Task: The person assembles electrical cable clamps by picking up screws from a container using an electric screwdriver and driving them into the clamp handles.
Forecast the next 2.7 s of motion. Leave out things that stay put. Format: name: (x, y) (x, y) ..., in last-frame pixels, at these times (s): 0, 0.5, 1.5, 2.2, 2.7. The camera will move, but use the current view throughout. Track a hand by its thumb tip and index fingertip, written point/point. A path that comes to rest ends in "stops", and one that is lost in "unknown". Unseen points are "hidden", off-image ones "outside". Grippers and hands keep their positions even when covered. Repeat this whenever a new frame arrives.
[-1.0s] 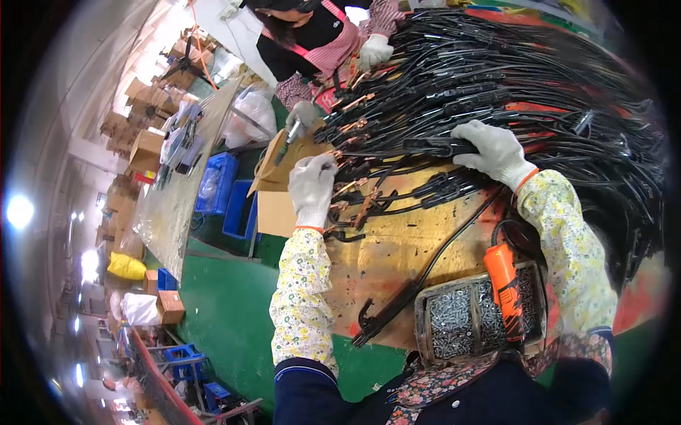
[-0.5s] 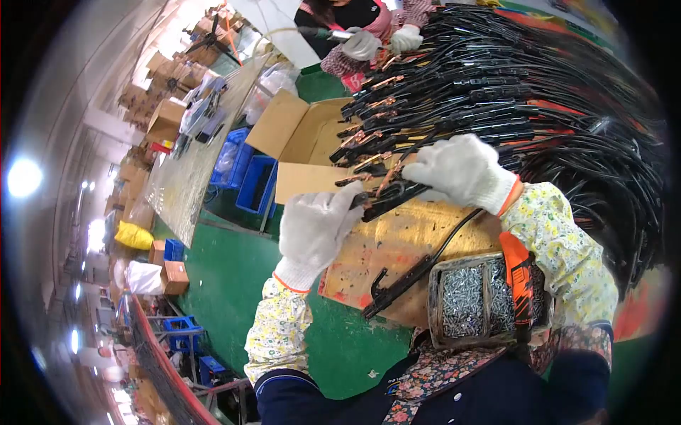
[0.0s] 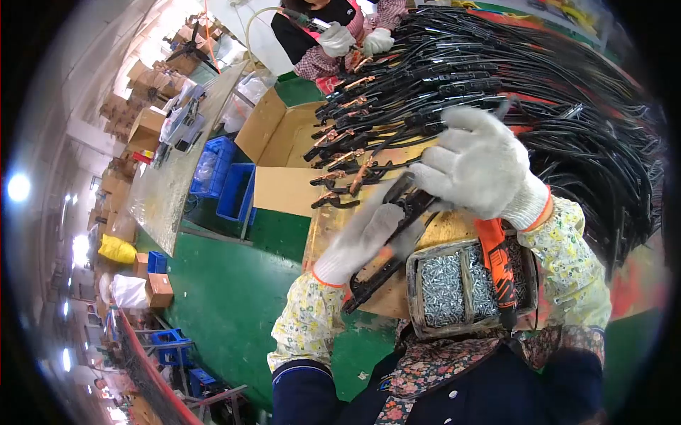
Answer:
black electrode holder clamp with cable: (406, 200) (473, 219) (471, 212) (434, 204) (415, 203)
orange electric screwdriver: (497, 266) (497, 266) (497, 266) (497, 266) (538, 256)
left hand: (399, 211)/(413, 204) (471, 207)/(453, 170) (455, 208)/(455, 176) (462, 225)/(445, 202) (419, 216)/(435, 210)
right hand: (439, 181)/(428, 165) (498, 118)/(495, 122) (469, 118)/(469, 126) (457, 201)/(467, 148) (514, 270)/(525, 229)

